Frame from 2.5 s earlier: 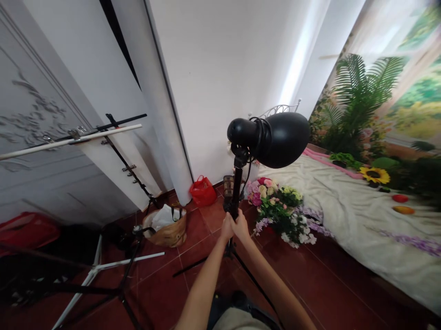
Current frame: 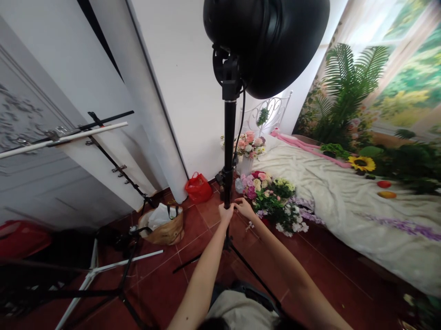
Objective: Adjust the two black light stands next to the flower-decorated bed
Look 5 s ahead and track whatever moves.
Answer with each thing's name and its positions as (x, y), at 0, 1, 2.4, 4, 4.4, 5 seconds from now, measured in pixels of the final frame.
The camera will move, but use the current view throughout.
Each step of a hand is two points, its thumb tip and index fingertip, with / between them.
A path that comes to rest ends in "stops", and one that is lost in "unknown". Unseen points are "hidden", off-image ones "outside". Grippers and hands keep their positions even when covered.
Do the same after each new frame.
left hand: (234, 204)/(233, 207) (234, 204)/(233, 207) (234, 205)/(232, 209) (235, 205)/(233, 205) (241, 219)/(234, 210) outside

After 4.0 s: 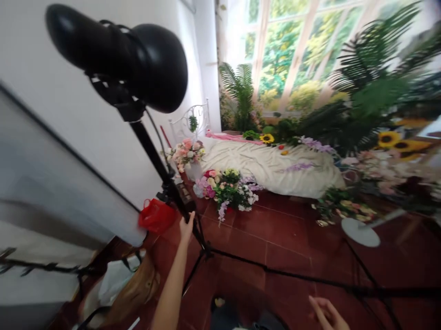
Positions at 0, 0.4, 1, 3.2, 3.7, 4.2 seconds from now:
left hand: (194, 214)/(193, 215) (204, 223)/(196, 218) (434, 287)/(418, 279) outside outside outside

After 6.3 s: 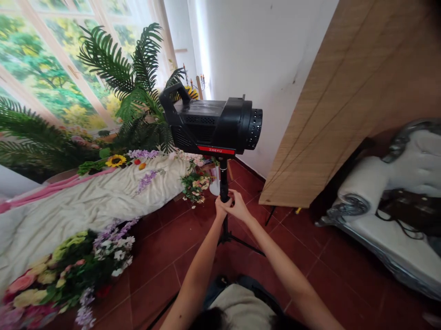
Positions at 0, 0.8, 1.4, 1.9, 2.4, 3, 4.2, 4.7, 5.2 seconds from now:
black light stand with red-labeled LED studio light: (224, 183) (223, 184) (224, 184) (225, 184) (225, 183) (228, 184) (205, 297) hidden hidden
left hand: (231, 197)/(229, 197) (231, 196)/(229, 197) (231, 196)/(229, 197) (231, 196)/(229, 196) (231, 196)/(229, 198) (233, 195)/(229, 196) outside unknown
right hand: (223, 205)/(227, 191) (239, 204)/(242, 199) (236, 202)/(235, 207) (235, 205)/(237, 202) (235, 201)/(238, 209) (237, 203)/(241, 205) outside outside unknown

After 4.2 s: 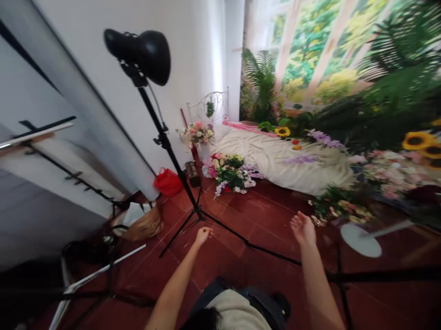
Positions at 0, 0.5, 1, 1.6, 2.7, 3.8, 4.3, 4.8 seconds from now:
left hand: (212, 228)/(213, 232) (178, 211)/(180, 214) (176, 168)/(173, 166) (179, 164)/(179, 168) stops
right hand: (300, 217)/(299, 215) (204, 201)/(203, 202) (188, 171)/(187, 175) (183, 170)/(183, 171) (184, 170)/(182, 171) (183, 171)/(182, 171) (191, 181)/(184, 173) (167, 157)/(167, 150)

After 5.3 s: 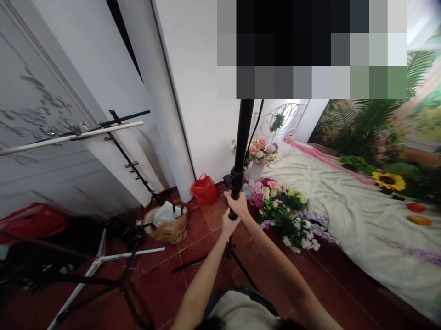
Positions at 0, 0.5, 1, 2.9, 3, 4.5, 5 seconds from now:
black light stand with dome lamp: (239, 161) (238, 165) (237, 177) (235, 189) (234, 189) (225, 190) (227, 186)
right hand: (226, 192)/(228, 198) (225, 195)/(229, 202) (227, 208)/(227, 211) (242, 212)/(239, 210) (243, 212)/(241, 212) (240, 210)/(245, 220) (244, 219)/(249, 223)

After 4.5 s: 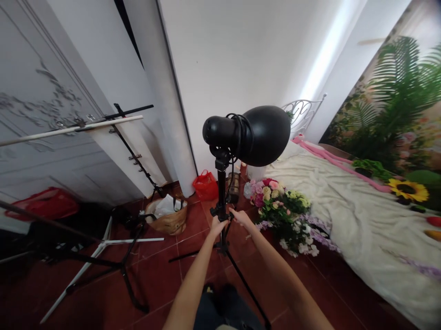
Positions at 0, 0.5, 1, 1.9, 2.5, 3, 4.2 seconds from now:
right hand: (230, 209)/(234, 220) (234, 219)/(237, 224) unknown

